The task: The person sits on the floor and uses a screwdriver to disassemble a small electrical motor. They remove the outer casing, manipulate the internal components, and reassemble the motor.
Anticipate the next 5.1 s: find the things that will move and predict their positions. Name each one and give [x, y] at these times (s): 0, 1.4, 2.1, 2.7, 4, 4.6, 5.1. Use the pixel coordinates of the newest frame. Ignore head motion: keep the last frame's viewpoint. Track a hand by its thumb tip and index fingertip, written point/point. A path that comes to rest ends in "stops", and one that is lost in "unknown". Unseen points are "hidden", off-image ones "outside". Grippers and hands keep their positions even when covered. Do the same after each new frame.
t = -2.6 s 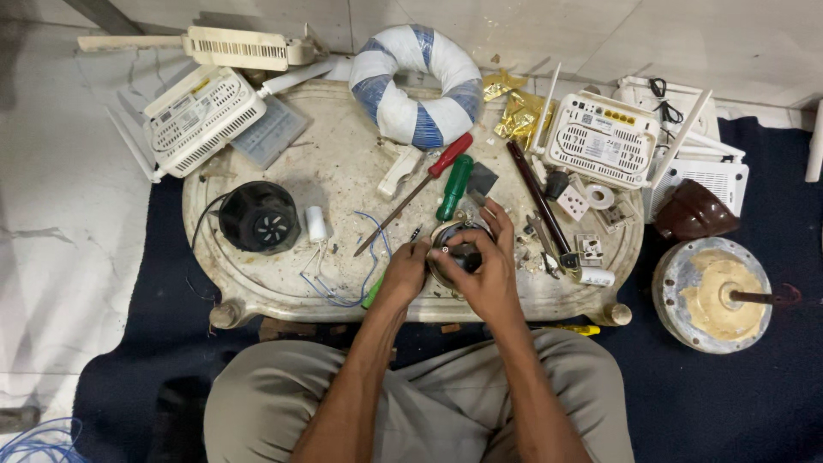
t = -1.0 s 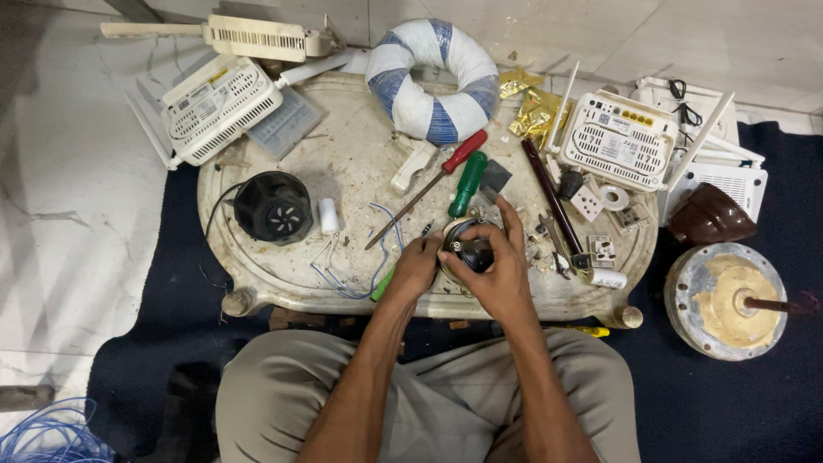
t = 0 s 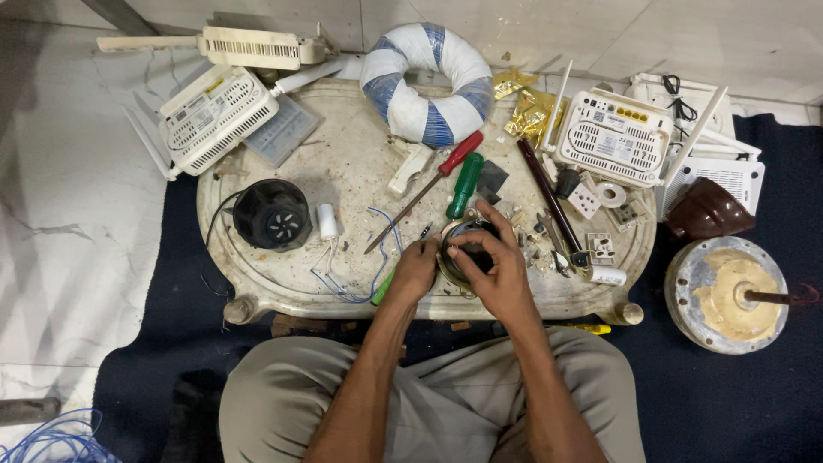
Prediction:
left hand: [436, 235]/[443, 247] [436, 231]/[440, 247] [437, 233]/[437, 246] [436, 233]/[439, 246] [436, 235]/[440, 249] [434, 247]/[441, 249] [435, 252]/[434, 247]
right hand: [450, 253]/[456, 238] [451, 251]/[457, 233] [450, 250]/[463, 238] [450, 251]/[459, 238] [469, 237]/[467, 229] [478, 230]/[481, 221] [473, 232]/[474, 224]

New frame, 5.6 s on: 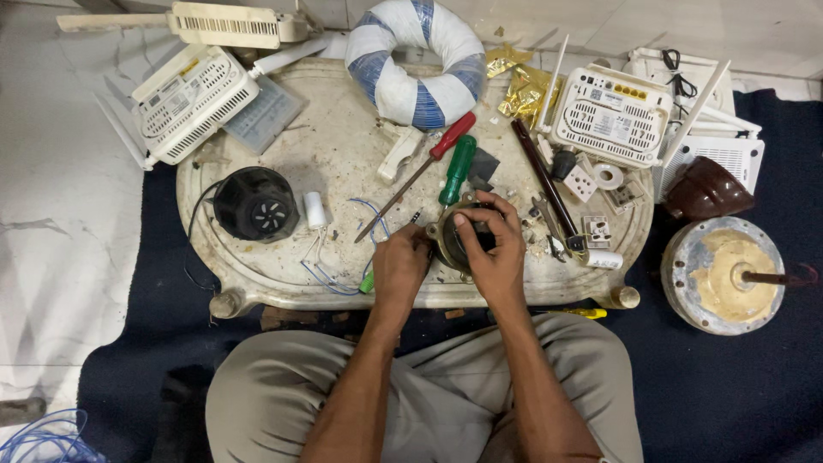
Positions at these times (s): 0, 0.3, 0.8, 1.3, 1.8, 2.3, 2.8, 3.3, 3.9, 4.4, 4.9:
small black motor with metal flange: [463, 238] [463, 240] [465, 247] [465, 246] [466, 243] [462, 242] [463, 242] [477, 237] [467, 243] [449, 248] [451, 252]
long thin metal bolt: hidden hidden hidden hidden [429, 237] [423, 235] [404, 240] [403, 246] [389, 241] stops
small light-green tester screwdriver: [368, 280] [368, 280] [368, 280] [368, 280] hidden hidden hidden hidden [349, 234] [359, 237] [359, 237]
left hand: [427, 238]/[428, 230] [427, 249]/[424, 236] [426, 250]/[425, 245] [426, 253]/[429, 242] [433, 245]/[430, 234] [431, 240]/[438, 225] [380, 240]/[386, 231] [375, 258]/[376, 256] [361, 242]/[360, 239] [409, 224]/[418, 229] [328, 219]/[345, 217]
right hand: [461, 220]/[463, 212] [460, 222]/[462, 213] [469, 221]/[473, 211] [473, 217]/[477, 209] [499, 212]/[497, 209] [491, 212]/[493, 206] [492, 211]/[496, 204] [511, 207]/[511, 200] [488, 213]/[489, 202] [460, 219]/[462, 208] [446, 228]/[446, 212]

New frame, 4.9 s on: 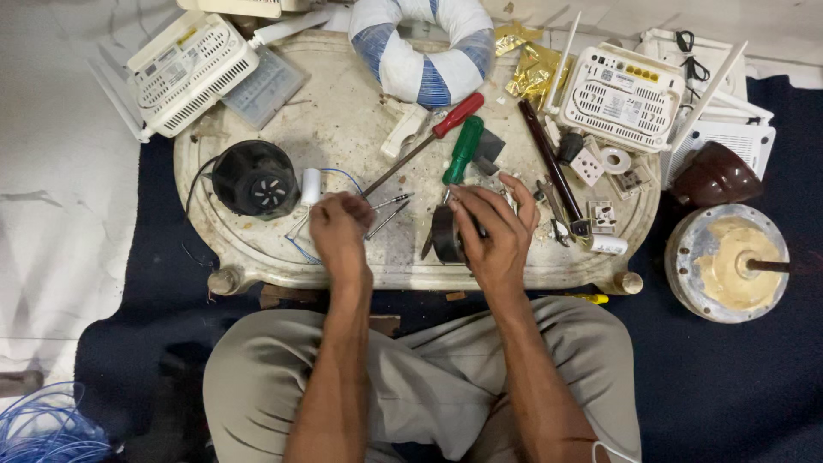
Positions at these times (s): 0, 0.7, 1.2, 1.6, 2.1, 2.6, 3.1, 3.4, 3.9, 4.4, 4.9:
left hand: [333, 196]/[350, 195] [404, 204]/[418, 214] [389, 241]/[393, 229] [442, 211]/[442, 228] [445, 211]/[445, 241] [443, 203]/[440, 230] [427, 197]/[442, 212] [453, 208]/[439, 224] [448, 211]/[428, 221] [454, 217]/[430, 227] [443, 213]/[443, 216]
right hand: [455, 207]/[456, 190] [441, 220]/[444, 197] [473, 207]/[490, 188] [515, 198]/[507, 188] [505, 205]/[495, 202] [507, 199]/[502, 182] [501, 197]/[497, 176] [513, 198]/[511, 176] [487, 214]/[500, 201] [495, 213]/[501, 217] [489, 213]/[490, 209]

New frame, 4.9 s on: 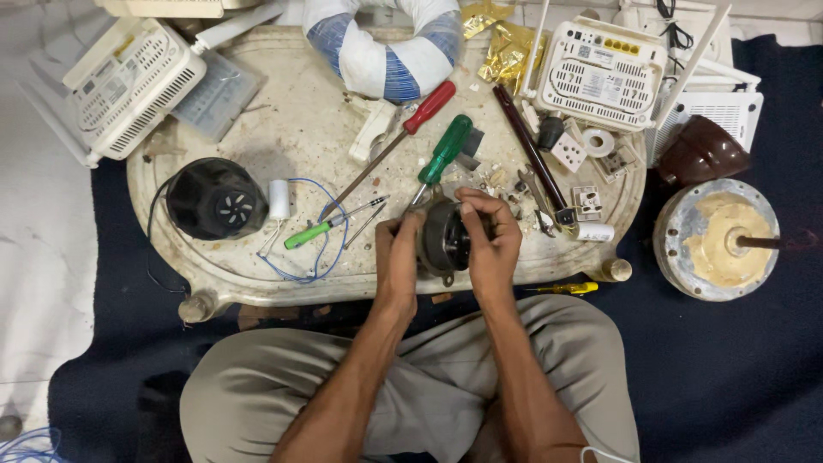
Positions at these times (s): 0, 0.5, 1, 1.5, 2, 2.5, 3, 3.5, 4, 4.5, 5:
small black motor with metal flange: [447, 237] [442, 232] [445, 231] [436, 230] stops
left hand: [416, 211]/[419, 211] [414, 213]/[409, 206] [404, 211]/[409, 213] [398, 199]/[409, 214] [408, 207]/[416, 218] stops
right hand: [466, 207]/[467, 203] [463, 205]/[465, 202] [478, 203]/[474, 196] [446, 209]/[448, 198] [434, 216]/[437, 203] [427, 220]/[429, 206] [421, 228]/[430, 206] stops

